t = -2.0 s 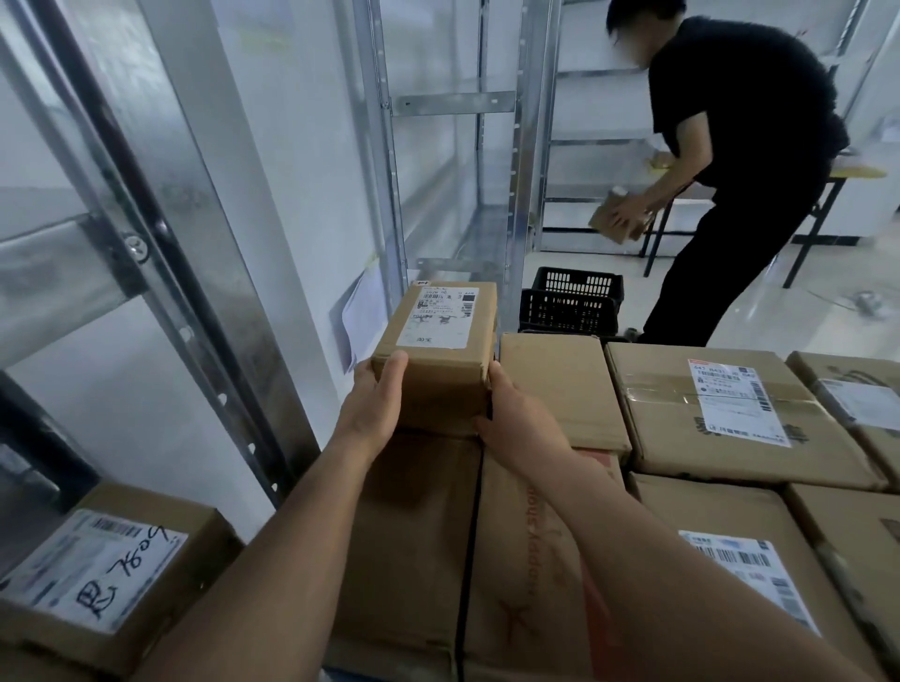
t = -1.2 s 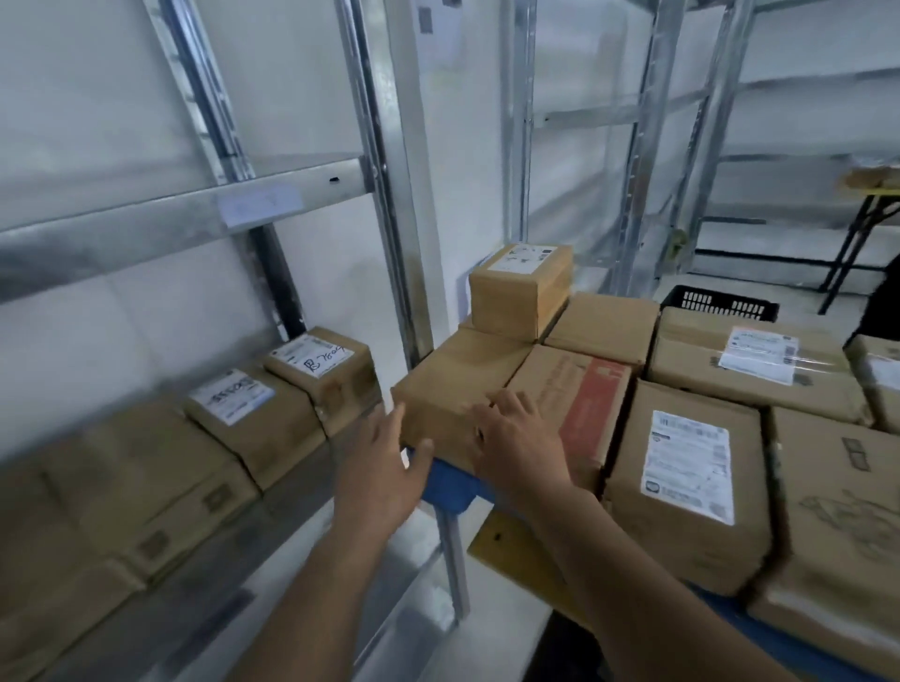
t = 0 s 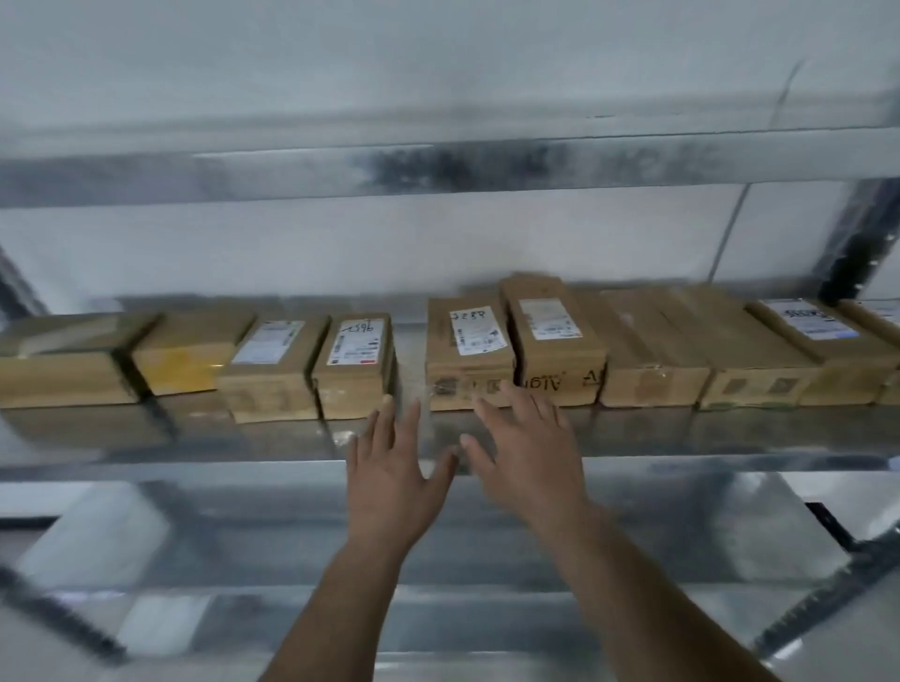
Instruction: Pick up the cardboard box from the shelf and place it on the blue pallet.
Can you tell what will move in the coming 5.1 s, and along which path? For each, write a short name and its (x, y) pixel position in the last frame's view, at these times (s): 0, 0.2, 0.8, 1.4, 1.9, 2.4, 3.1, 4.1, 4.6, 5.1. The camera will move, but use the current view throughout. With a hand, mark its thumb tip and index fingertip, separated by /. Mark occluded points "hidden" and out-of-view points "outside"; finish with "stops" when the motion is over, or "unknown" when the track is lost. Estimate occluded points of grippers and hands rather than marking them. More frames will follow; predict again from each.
cardboard box with green stripe: (70, 359) (70, 359) (70, 359) (70, 359) (70, 359) (64, 355) outside (243, 409) (503, 486) outside
left hand: (453, 449)/(412, 398) (359, 453)/(316, 404) (202, 439)/(158, 411) (92, 395)/(48, 373) outside (1, 347)/outside outside (144, 454)/(119, 372) (385, 490)/(391, 408) (709, 471)/(707, 384)
right hand: (460, 431)/(473, 388) (360, 441)/(376, 398) (208, 423)/(220, 395) (115, 375)/(137, 363) (96, 344)/(116, 356) (106, 340)/(143, 337) (63, 379)/(111, 336) (296, 507)/(355, 436) (554, 660)/(649, 609) outside

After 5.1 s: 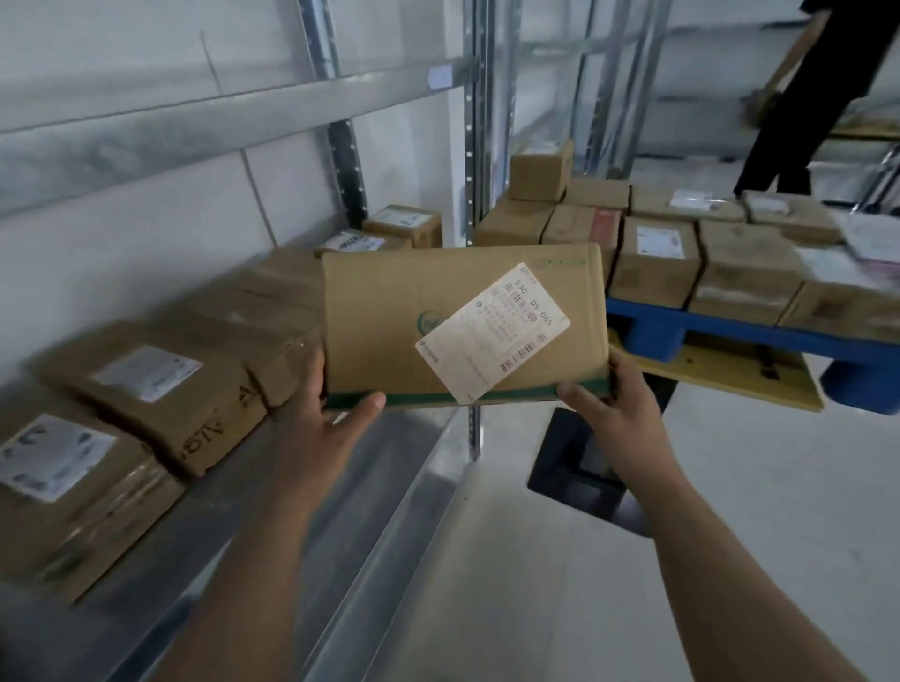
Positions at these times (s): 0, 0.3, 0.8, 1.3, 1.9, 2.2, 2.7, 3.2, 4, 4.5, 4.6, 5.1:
cardboard box with green stripe: (465, 325) (517, 267) (642, 177) (717, 97) (657, 118) (643, 132) (631, 160) (631, 160) (635, 163) (635, 163) (635, 163) hidden
left hand: (381, 392)/(333, 333) (439, 318)/(405, 270) (560, 207)/(541, 177) (648, 108)/(633, 88) (606, 116)/(589, 112) (595, 126)/(580, 126) (580, 154)/(567, 140) (581, 151)/(568, 144) (593, 173)/(570, 151) (540, 267)/(508, 245) (527, 277)/(490, 257) (447, 342)/(387, 324)
right hand: (558, 381)/(586, 343) (602, 321)/(632, 289) (720, 219)/(744, 201) (785, 114)/(797, 111) (709, 118)/(724, 121) (694, 126)/(707, 132) (677, 146)/(687, 165) (680, 147)/(687, 164) (646, 171)/(655, 160) (567, 266)/(567, 251) (549, 280)/(546, 259) (460, 317)/(438, 287)

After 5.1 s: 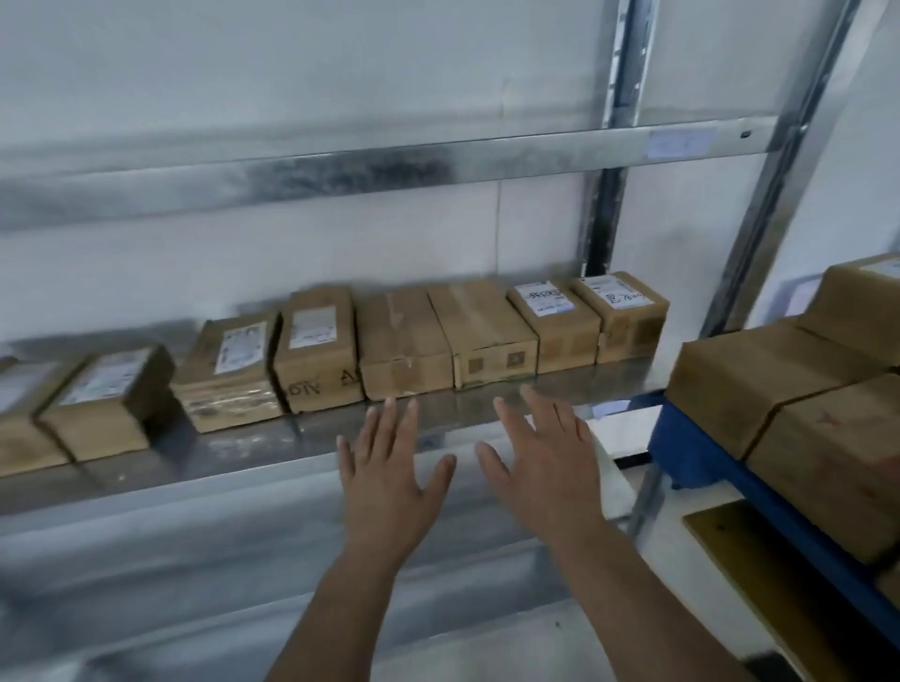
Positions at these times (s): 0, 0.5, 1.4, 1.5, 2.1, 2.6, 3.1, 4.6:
cardboard box with yellow tape: hidden outside outside outside outside outside outside (27, 407)
left hand: (447, 450)/(404, 393) (105, 519)/(64, 461) outside outside outside outside outside outside
right hand: (477, 435)/(494, 387) (131, 501)/(172, 434) outside outside outside outside outside (57, 446)/(120, 388)

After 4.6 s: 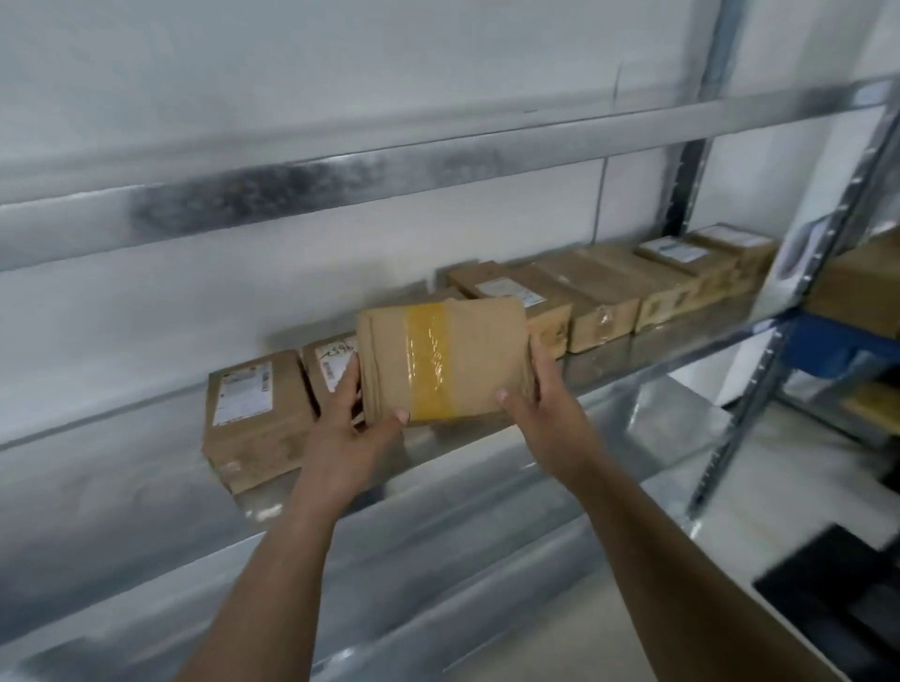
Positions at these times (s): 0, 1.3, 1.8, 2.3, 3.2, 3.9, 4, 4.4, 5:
cardboard box with yellow tape: (446, 360) outside outside outside outside outside outside outside hidden
left hand: (403, 405)/(357, 344) outside outside outside outside outside outside outside (873, 306)/(819, 266)
right hand: (499, 386)/(532, 328) outside outside outside outside outside outside outside outside/(894, 277)

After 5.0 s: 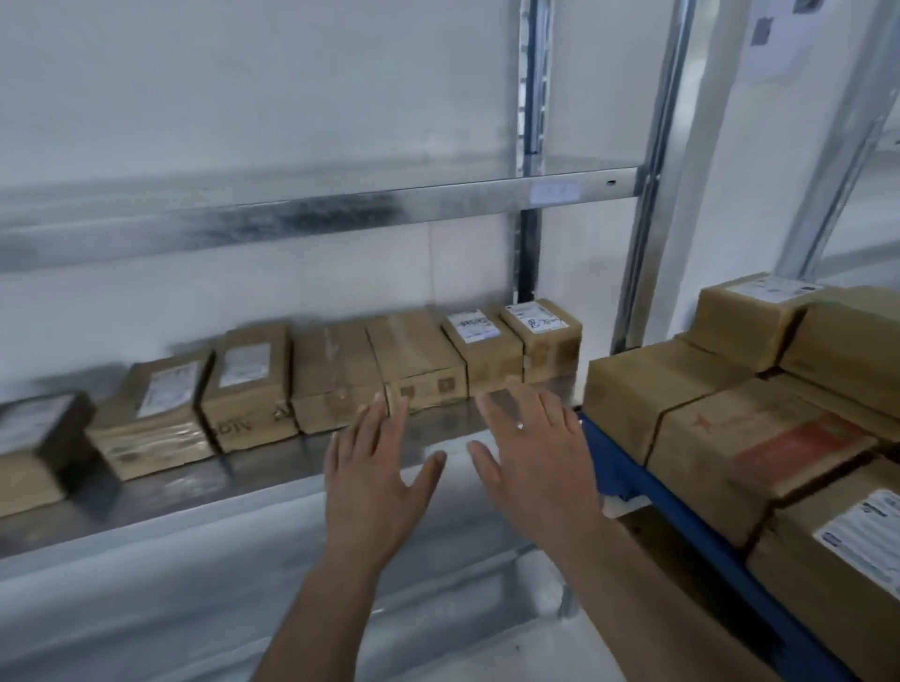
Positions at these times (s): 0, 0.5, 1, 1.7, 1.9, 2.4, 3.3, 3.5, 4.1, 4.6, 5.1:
cardboard box with barcode label and printed side: hidden outside outside outside outside outside outside outside outside outside (177, 594)
left hand: (439, 451)/(402, 394) (135, 528)/(85, 478) outside outside outside outside outside outside outside outside outside/(125, 587)
right hand: (473, 465)/(489, 416) (156, 502)/(179, 431) outside/(27, 464) outside outside outside outside outside outside outside/(11, 573) outside/(145, 679)

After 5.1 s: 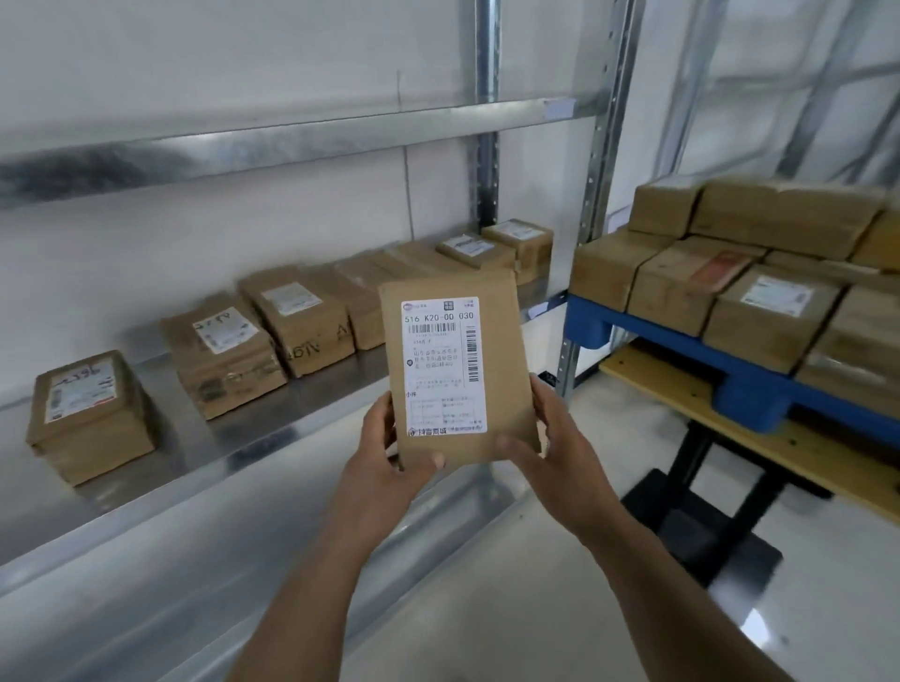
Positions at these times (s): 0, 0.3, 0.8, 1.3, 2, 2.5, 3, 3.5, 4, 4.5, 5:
cardboard box with barcode label and printed side: (458, 368) (548, 346) (722, 261) outside outside outside outside outside outside outside hidden
left hand: (439, 457)/(404, 386) (540, 409)/(521, 337) (738, 292)/(701, 232) outside outside outside outside outside (896, 269)/(851, 244) (739, 300)/(680, 270) (533, 381)/(466, 345)
right hand: (495, 436)/(510, 372) (585, 406)/(622, 344) (787, 294)/(834, 249) outside outside outside outside outside outside (748, 300)/(738, 267) (535, 365)/(516, 316)

